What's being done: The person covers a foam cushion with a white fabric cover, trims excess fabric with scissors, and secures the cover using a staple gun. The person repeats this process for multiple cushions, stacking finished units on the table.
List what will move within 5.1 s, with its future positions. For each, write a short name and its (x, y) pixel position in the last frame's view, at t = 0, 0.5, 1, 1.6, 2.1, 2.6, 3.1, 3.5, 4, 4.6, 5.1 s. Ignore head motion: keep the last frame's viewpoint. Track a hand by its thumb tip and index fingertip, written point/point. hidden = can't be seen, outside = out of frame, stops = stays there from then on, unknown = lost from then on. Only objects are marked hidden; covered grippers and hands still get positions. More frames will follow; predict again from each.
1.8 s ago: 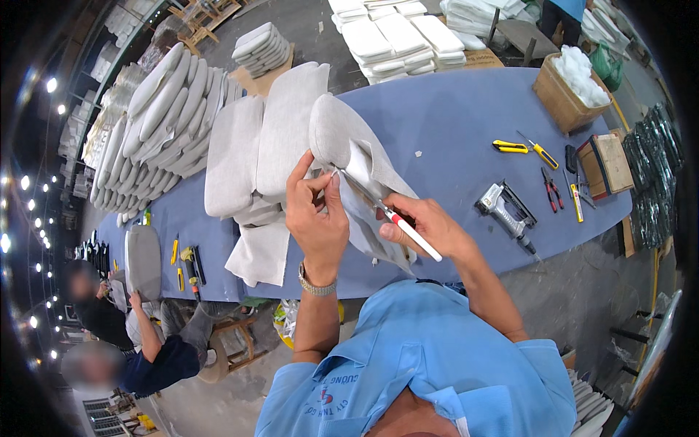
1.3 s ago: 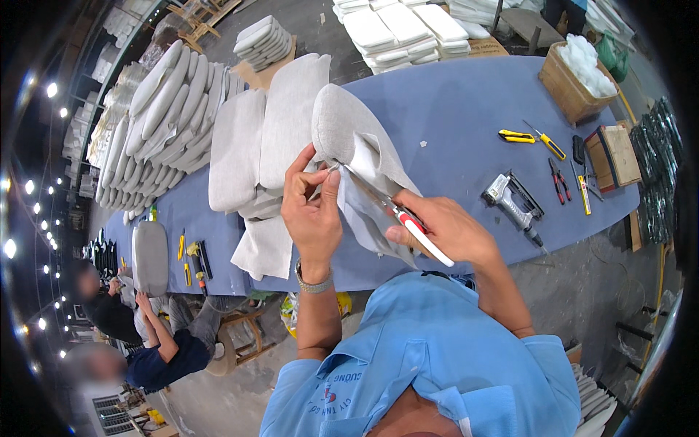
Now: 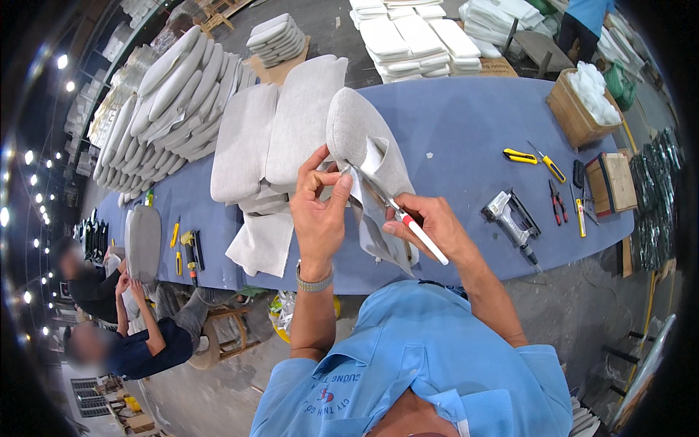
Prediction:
light grey fabric-covered cushion: (369, 164) (371, 165) (364, 168) (367, 171) (370, 169) (365, 179) (359, 192) (375, 223) (365, 223) (349, 240) (430, 173)
scissors with red and white handles: (400, 213) (403, 216) (398, 221) (402, 212) (401, 211) (500, 191) (538, 203) stops
left hand: (348, 176)/(346, 181) (344, 183)/(339, 187) (351, 194)/(345, 197) (355, 186)/(347, 189) (355, 186)/(346, 187) (328, 176)/(319, 181) (342, 181)/(335, 186) (317, 247)/(320, 244) (280, 256)/(268, 246) (267, 253)/(283, 244) (379, 230)/(392, 226)
right hand: (381, 230)/(394, 221) (390, 233)/(393, 224) (389, 238)/(391, 227) (386, 230)/(395, 219) (386, 228)/(393, 215) (480, 200)/(480, 183) (516, 151)/(519, 132) (353, 144)/(346, 149) (366, 169)/(344, 163) (439, 216)/(430, 218) (463, 116)/(469, 109)

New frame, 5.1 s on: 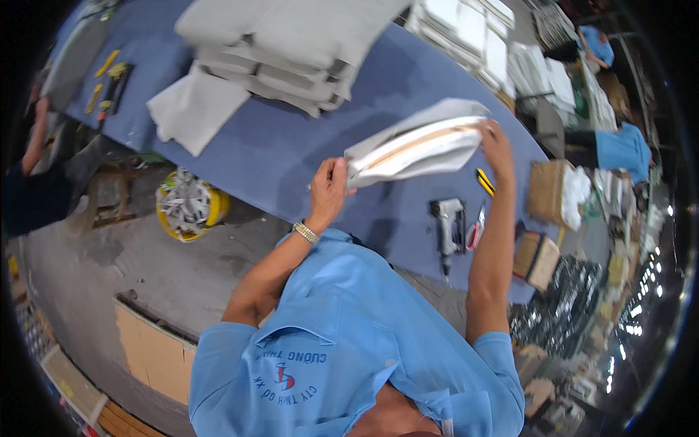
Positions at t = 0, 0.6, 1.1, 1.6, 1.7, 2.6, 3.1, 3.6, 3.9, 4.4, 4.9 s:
silver pneumatic staple gun: (448, 227) (448, 227) (448, 227) (448, 227) (448, 227) (448, 227) (447, 222) (447, 219) (439, 244) (393, 214) (387, 213)
left hand: (337, 161)/(347, 165) (354, 181)/(345, 158) (363, 188)/(365, 160) (349, 181)/(357, 155) (347, 185)/(357, 158) (353, 189)/(357, 162) (347, 189)/(355, 162) (357, 188)/(361, 164) (358, 192)/(363, 168) (355, 197)/(363, 169) (350, 195)/(360, 168)
right hand: (478, 122)/(483, 120) (375, 181)/(377, 177) (385, 186)/(387, 175) (366, 178)/(370, 169) (363, 178)/(369, 169) (366, 176)/(369, 172) (424, 186)/(427, 175) (440, 235)/(456, 225) (422, 248)/(430, 238) (374, 225)/(384, 216) (377, 225)/(383, 209)

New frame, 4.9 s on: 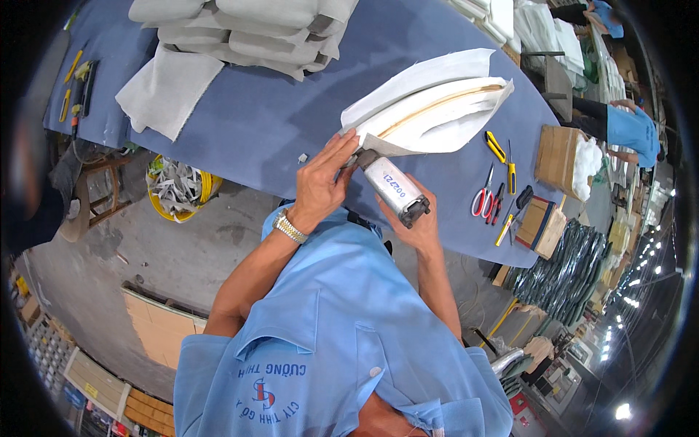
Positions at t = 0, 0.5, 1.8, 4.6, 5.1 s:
light grey fabric-covered cushion: (427, 105) (425, 108) (421, 104) (433, 126) (432, 121)
silver pneumatic staple gun: (391, 187) (381, 188) (365, 193) (438, 199) (438, 199)
left hand: (349, 168)/(357, 138) (345, 170)/(351, 139) (333, 170)/(341, 135) (358, 191)/(358, 153) (359, 183)/(361, 144)
right hand: (379, 201)/(385, 183) (370, 206)/(376, 183) (360, 212)/(366, 186) (616, 367)/(645, 357) (619, 353)/(651, 339)

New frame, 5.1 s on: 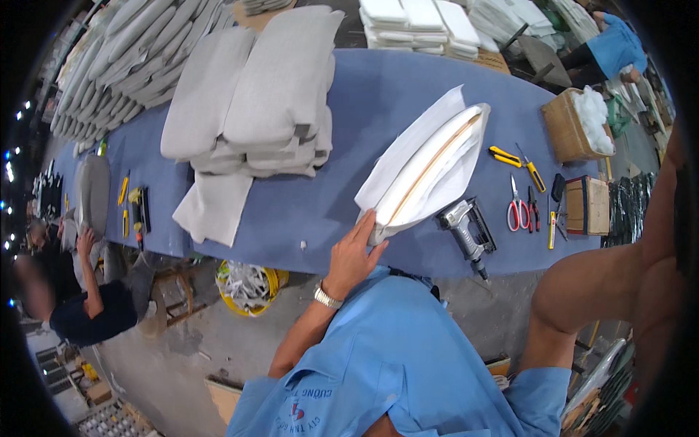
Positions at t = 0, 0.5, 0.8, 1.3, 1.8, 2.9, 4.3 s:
light grey fabric-covered cushion: (424, 167) (424, 167) (420, 164) (420, 167) (433, 173) (423, 181) (439, 187)
left hand: (385, 244)/(374, 211) (383, 243)/(369, 210) (382, 241)/(364, 213) (379, 244)/(365, 212) (385, 249)/(365, 208) (374, 249)/(365, 216) (395, 257)/(386, 228)

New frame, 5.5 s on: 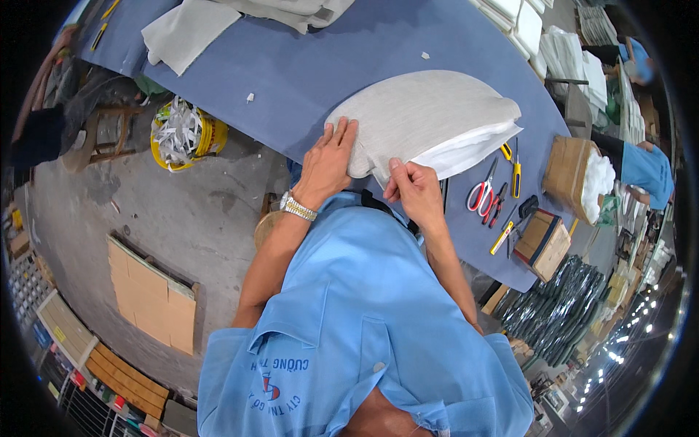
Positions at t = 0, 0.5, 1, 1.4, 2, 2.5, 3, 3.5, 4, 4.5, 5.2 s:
light grey fabric-covered cushion: (426, 122) (432, 97) (439, 87) (441, 89) (418, 111) (417, 112) (420, 102) (415, 114) (415, 108) (417, 102) (419, 103)
left hand: (340, 165)/(353, 122) (336, 142)/(336, 106) (328, 126)/(327, 97) (327, 132)/(333, 112) (354, 160)/(351, 132) (356, 156)/(349, 128) (349, 148)/(340, 119) (358, 162)/(350, 130) (357, 150)/(350, 120) (348, 145)/(356, 119) (349, 147)/(357, 121)
right hand: (390, 160)/(389, 187) (358, 116)/(354, 142) (342, 93)/(344, 126) (346, 95)/(343, 124) (376, 138)/(372, 163) (369, 140)/(375, 166) (367, 134)/(366, 154) (372, 143)/(373, 169) (370, 135)/(374, 160) (366, 130)/(364, 152) (367, 126)/(364, 154)

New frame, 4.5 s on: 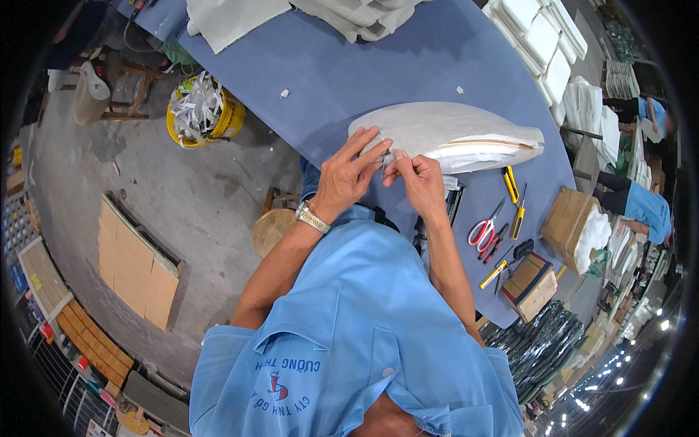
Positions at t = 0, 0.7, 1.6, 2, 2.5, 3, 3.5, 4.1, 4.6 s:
light grey fabric-covered cushion: (448, 137) (449, 138) (445, 139) (443, 142) (443, 125) (441, 114) (442, 111) (448, 123) (444, 126)
silver pneumatic staple gun: (451, 199) (451, 199) (451, 199) (451, 199) (451, 199) (451, 199) (451, 199) (451, 199) (446, 225)
left hand: (373, 163)/(388, 140) (373, 165)/(388, 143) (375, 173)/(385, 152) (380, 180)/(391, 160) (387, 157)/(389, 127) (379, 144)/(389, 117) (377, 130)/(371, 103) (379, 138)/(375, 102) (387, 147)/(387, 108)
right hand: (394, 153)/(388, 172) (396, 149)/(387, 175) (403, 161)/(391, 188) (403, 165)/(395, 197) (409, 148)/(401, 177) (401, 139)/(389, 166) (375, 137)/(366, 154) (386, 163)/(376, 162) (434, 221)/(455, 212)

